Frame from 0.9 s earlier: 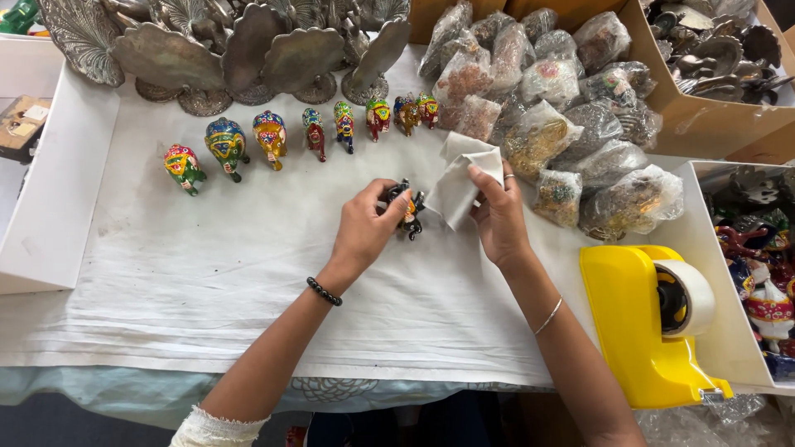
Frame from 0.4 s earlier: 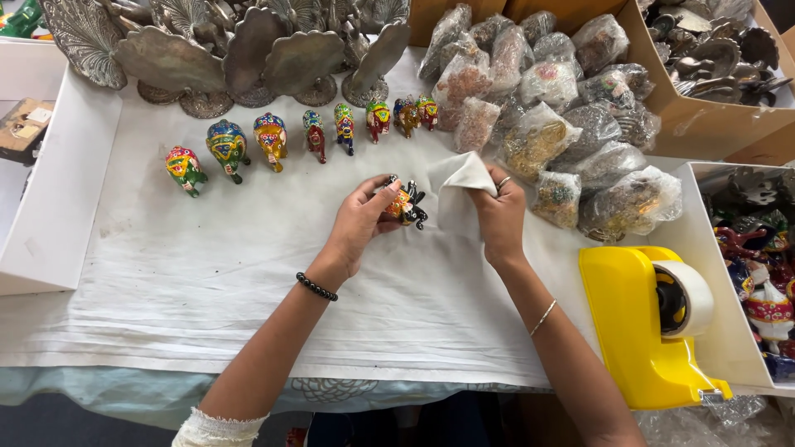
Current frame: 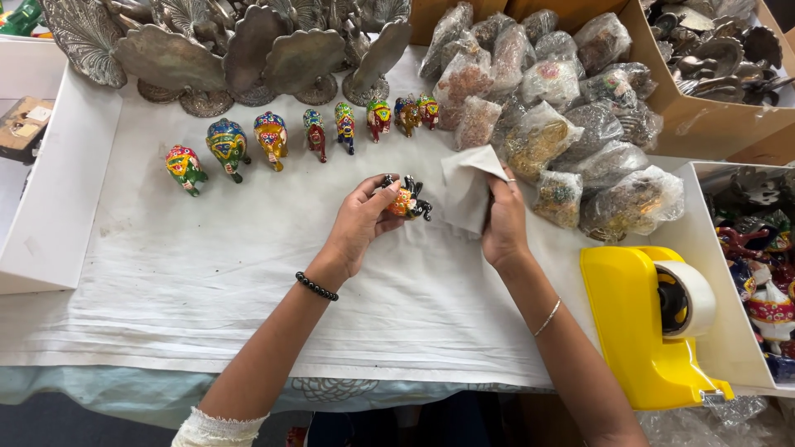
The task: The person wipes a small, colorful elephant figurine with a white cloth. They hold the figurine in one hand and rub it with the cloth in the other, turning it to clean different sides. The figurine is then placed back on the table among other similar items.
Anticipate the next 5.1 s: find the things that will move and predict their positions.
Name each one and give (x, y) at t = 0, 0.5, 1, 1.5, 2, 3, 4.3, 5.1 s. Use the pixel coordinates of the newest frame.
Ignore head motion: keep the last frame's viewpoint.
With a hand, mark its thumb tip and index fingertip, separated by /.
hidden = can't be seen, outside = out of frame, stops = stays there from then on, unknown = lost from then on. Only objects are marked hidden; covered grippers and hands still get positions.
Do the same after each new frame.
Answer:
black and orange elephant figurine: (405, 201) (412, 201) (419, 201) (401, 215) (428, 215) (421, 215) (409, 220) (402, 197)
white cleaning cloth: (468, 186) (416, 201) (458, 175) (421, 228) (450, 214) (439, 231) (426, 233) (425, 169)
left hand: (393, 184)/(401, 180) (392, 186)/(402, 184) (399, 179)/(404, 211) (387, 183)/(379, 220) (417, 204)/(390, 224) (401, 193)/(392, 218) (380, 187)/(374, 237) (380, 179)/(383, 217)
right hand: (494, 172)/(486, 157) (425, 223)/(410, 178) (452, 183)/(444, 195) (407, 241)/(403, 197) (433, 199)/(435, 207) (423, 206)/(420, 201) (408, 235)/(408, 189) (395, 245)/(400, 191)

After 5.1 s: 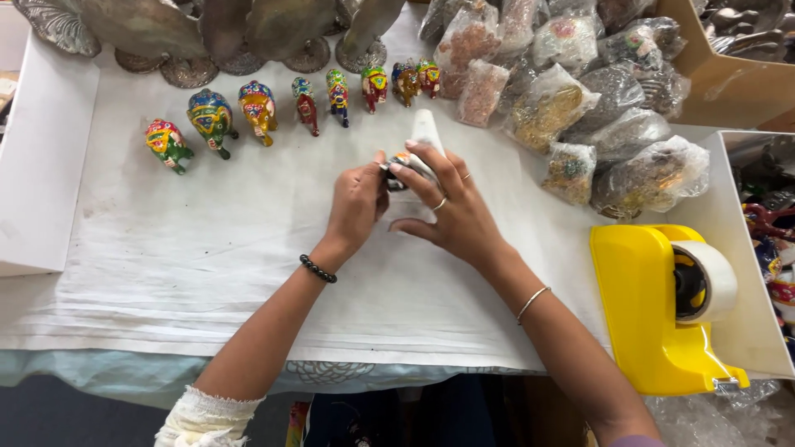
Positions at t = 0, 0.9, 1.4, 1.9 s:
black and orange elephant figurine: (399, 174) (440, 197) (415, 188) (435, 193)
white cleaning cloth: (424, 143) (457, 230) (435, 161) (452, 230)
left hand: (376, 154)/(379, 195) (423, 200)/(426, 178) (394, 164)/(388, 189) (422, 188)/(408, 187)
right hand: (391, 225)/(395, 167) (450, 159)/(436, 187) (420, 186)/(432, 154) (461, 160)/(431, 159)

